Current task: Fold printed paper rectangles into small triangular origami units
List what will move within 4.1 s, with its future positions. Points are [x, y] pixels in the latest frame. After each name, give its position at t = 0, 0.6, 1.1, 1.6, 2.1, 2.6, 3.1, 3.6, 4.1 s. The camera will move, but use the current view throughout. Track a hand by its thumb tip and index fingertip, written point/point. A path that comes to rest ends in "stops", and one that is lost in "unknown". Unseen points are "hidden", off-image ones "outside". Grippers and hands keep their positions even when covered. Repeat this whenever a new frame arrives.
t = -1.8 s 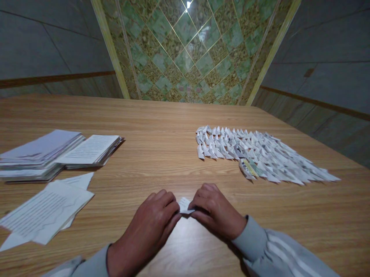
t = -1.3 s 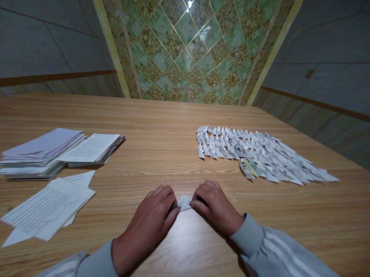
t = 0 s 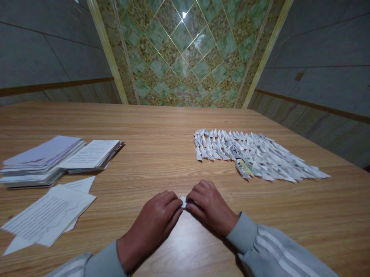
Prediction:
folded printed paper boat: [183, 202] [186, 203] [186, 204] [187, 205] [186, 207] [183, 211] [183, 211] [185, 212] [185, 208]
left hand: [180, 208]/[181, 211] [182, 207]/[183, 211] [179, 207]/[179, 211] [183, 209]/[184, 210] [182, 209]/[184, 209] [182, 206]/[182, 216] [183, 209]/[181, 219] [184, 207]/[185, 215] [183, 204]/[185, 205]
right hand: [186, 207]/[188, 204] [185, 206]/[189, 206] [188, 203]/[194, 207] [188, 205]/[195, 208] [191, 205]/[195, 209] [189, 204]/[196, 210] [189, 207]/[192, 209] [188, 205]/[192, 211] [190, 198]/[192, 207]

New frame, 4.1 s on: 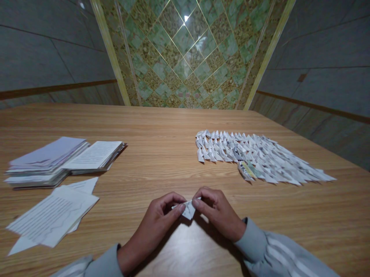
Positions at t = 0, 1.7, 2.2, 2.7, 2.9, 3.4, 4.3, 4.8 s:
folded printed paper boat: [188, 210] [178, 190] [185, 188] [185, 189] [187, 192] [190, 191] [190, 208] [195, 198]
left hand: [186, 207]/[188, 208] [177, 192]/[175, 185] [185, 191]/[183, 183] [185, 193]/[185, 187] [187, 195]/[186, 190] [190, 201]/[185, 196] [187, 203]/[188, 205] [188, 199]/[190, 201]

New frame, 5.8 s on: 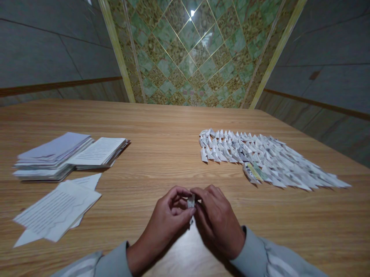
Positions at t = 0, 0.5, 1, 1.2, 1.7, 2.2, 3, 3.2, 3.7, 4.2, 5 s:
left hand: [197, 209]/[191, 199] [195, 204]/[191, 194] [190, 204]/[191, 196] [191, 202]/[189, 201] [192, 199]/[185, 196] [194, 205]/[191, 198] [194, 208]/[196, 212] [195, 207]/[196, 206] [194, 201]/[193, 209] [191, 201]/[192, 209] [195, 206]/[194, 215]
right hand: [198, 205]/[188, 195] [197, 199]/[195, 191] [197, 206]/[190, 200] [200, 203]/[192, 204] [201, 204]/[193, 205] [193, 202]/[193, 203] [193, 201]/[193, 206] [197, 198]/[197, 205] [196, 197]/[197, 204] [195, 200]/[196, 206] [196, 197]/[198, 206]

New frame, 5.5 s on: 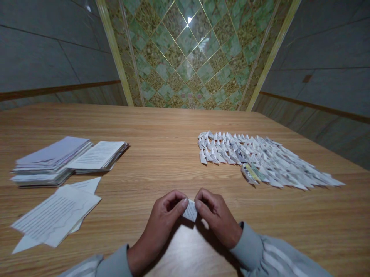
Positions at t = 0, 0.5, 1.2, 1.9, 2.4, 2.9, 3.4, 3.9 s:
folded printed paper boat: [190, 210] [193, 203] [195, 204] [193, 202] [192, 211] [191, 209] [191, 209] [191, 206]
right hand: [194, 202]/[199, 213] [197, 195]/[199, 207] [197, 194]/[201, 203] [197, 194]/[199, 202] [193, 201]/[197, 206] [192, 201]/[194, 206] [192, 203]/[193, 206] [195, 198]/[197, 203]

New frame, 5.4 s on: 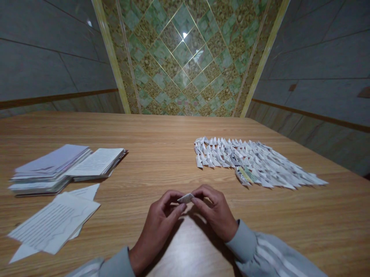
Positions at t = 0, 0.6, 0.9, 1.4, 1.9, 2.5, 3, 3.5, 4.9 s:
folded printed paper boat: [186, 199] [187, 204] [187, 206] [187, 208] [188, 212] [191, 210] [193, 208] [189, 200] [190, 203]
left hand: [186, 204]/[186, 201] [184, 205]/[186, 206] [183, 205]/[185, 209] [184, 207]/[186, 210] [183, 204]/[183, 208] [184, 204]/[185, 208] [186, 207]/[187, 211] [178, 196]/[173, 200] [187, 204]/[182, 205]
right hand: [190, 198]/[189, 202] [188, 204]/[187, 206] [187, 205]/[188, 209] [188, 208]/[189, 211] [191, 204]/[193, 214] [193, 202]/[194, 209] [197, 199]/[198, 208] [203, 198]/[200, 196] [193, 203]/[197, 204]

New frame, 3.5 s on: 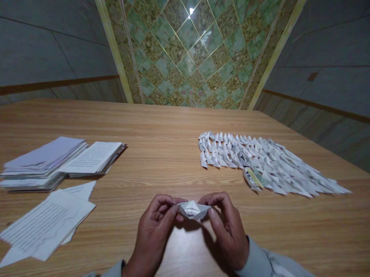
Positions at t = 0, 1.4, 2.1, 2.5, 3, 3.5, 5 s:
folded printed paper boat: [193, 210] [193, 213] [190, 210] [185, 208] [193, 211] [191, 208] [245, 181]
left hand: [179, 205]/[174, 208] [189, 214]/[184, 213] [188, 213]/[184, 210] [186, 210]/[181, 208] [187, 213]/[183, 215] [184, 205]/[181, 203] [181, 203]/[179, 196]
right hand: [209, 209]/[205, 206] [197, 213]/[201, 214] [194, 215]/[198, 219] [201, 206]/[202, 214] [195, 214]/[196, 215] [193, 213]/[196, 221] [253, 186]/[253, 200]

